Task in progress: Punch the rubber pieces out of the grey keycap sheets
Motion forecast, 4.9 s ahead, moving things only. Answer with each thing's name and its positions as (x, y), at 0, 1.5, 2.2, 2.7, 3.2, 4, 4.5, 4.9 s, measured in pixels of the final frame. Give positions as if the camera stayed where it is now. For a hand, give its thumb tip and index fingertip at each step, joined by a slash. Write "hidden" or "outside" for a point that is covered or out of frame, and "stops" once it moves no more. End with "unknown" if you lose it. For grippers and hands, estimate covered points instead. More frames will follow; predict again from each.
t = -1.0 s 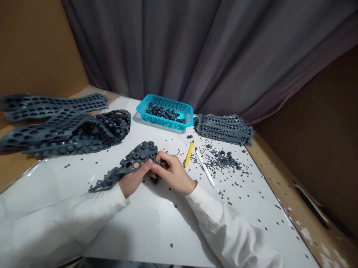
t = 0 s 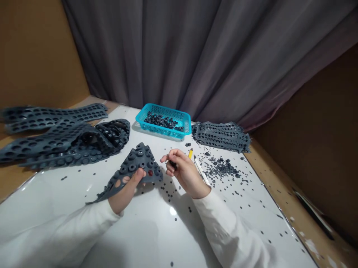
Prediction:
grey perforated rubber keycap sheet: (136, 165) (130, 164) (120, 174) (128, 173) (131, 171) (124, 173) (118, 177) (122, 172)
left hand: (141, 166)/(142, 175) (144, 168)/(146, 175) (150, 167)/(149, 179) unknown
right hand: (171, 155)/(174, 158) (180, 147)/(179, 149) (150, 173)/(153, 179) (157, 163)/(156, 169) (178, 148)/(175, 151) (153, 170)/(155, 180) (160, 164)/(163, 173) (174, 152)/(174, 163)

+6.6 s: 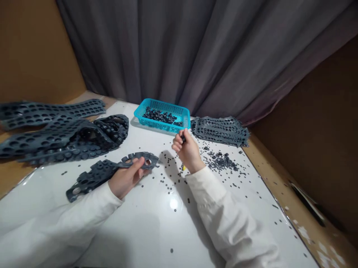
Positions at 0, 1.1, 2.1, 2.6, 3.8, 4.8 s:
grey perforated rubber keycap sheet: (112, 169) (116, 167) (115, 171) (119, 172) (116, 172) (116, 171)
left hand: (146, 159)/(137, 171) (147, 164)/(149, 174) (147, 165)/(149, 177) (148, 166)/(158, 176) (148, 167)/(145, 185) (151, 166)/(146, 177)
right hand: (182, 126)/(181, 135) (155, 142)/(159, 146) (160, 163)/(165, 175) (163, 163)/(168, 172) (152, 173)/(157, 181) (169, 155)/(163, 159)

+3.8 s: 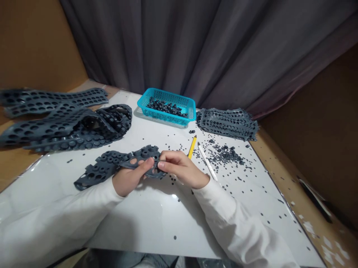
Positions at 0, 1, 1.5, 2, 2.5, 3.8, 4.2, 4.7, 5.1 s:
grey perforated rubber keycap sheet: (120, 162) (121, 160) (168, 153) (162, 155) (156, 163) (154, 170) (153, 170) (155, 169) (155, 180)
left hand: (153, 158)/(150, 175) (156, 157)/(151, 168) (172, 152)/(167, 150) (166, 155)/(163, 157) (154, 166)/(146, 183) (152, 160)/(150, 158) (156, 166)/(149, 175) (158, 164)/(146, 173) (155, 174)/(143, 187)
right hand: (158, 164)/(163, 172) (176, 146)/(170, 150) (168, 148)/(176, 148) (162, 145)/(168, 156) (156, 155)/(155, 163) (152, 173)/(165, 173) (154, 164)/(162, 170) (167, 149)/(170, 162) (197, 130)/(192, 146)

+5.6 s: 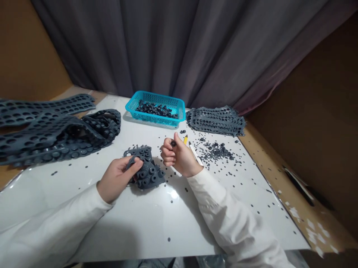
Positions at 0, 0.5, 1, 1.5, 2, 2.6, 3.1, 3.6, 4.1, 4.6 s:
grey perforated rubber keycap sheet: (145, 167) (141, 161) (140, 154) (138, 168) (144, 176) (144, 180) (145, 171) (142, 180) (147, 174) (152, 169)
left hand: (142, 162)/(135, 172) (129, 151)/(128, 153) (138, 157)/(140, 154) (140, 175)/(142, 177) (150, 172)/(148, 181) (152, 175)/(149, 187) (151, 170)/(146, 184) (149, 165)/(149, 174) (148, 173)/(142, 187) (146, 163)/(148, 171)

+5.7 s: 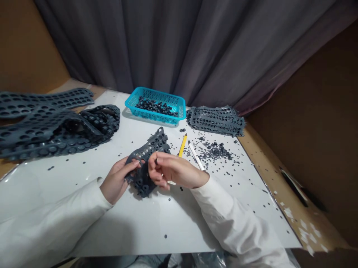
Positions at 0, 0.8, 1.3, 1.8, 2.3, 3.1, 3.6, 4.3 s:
grey perforated rubber keycap sheet: (147, 160) (148, 163) (145, 161) (141, 171) (141, 167) (141, 172) (142, 169) (139, 174)
left hand: (140, 161)/(137, 164) (146, 172)/(143, 163) (144, 164)/(146, 171) (141, 162)/(140, 171) (137, 158)/(142, 164) (144, 165)/(140, 176) (140, 160)/(134, 175) (144, 159)/(142, 171)
right hand: (156, 158)/(156, 167) (145, 170)/(154, 168) (142, 179)/(152, 170) (147, 163)/(150, 171) (167, 136)/(165, 141) (145, 169)/(151, 174) (152, 149)/(155, 160) (139, 172)/(150, 172)

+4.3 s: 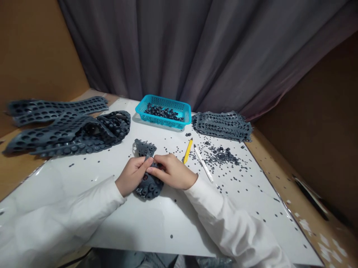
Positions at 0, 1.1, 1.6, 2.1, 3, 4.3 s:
grey perforated rubber keycap sheet: (148, 173) (152, 163) (150, 160) (150, 168) (135, 186) (152, 165)
left hand: (152, 159)/(150, 171) (149, 164)/(145, 176) (148, 158)/(144, 154) (156, 164)/(154, 166) (142, 158)/(143, 164) (156, 161)/(154, 161)
right hand: (148, 170)/(158, 171) (172, 137)/(172, 148) (171, 141)/(169, 147) (155, 162)/(161, 164) (177, 135)/(180, 148) (174, 109)/(174, 112)

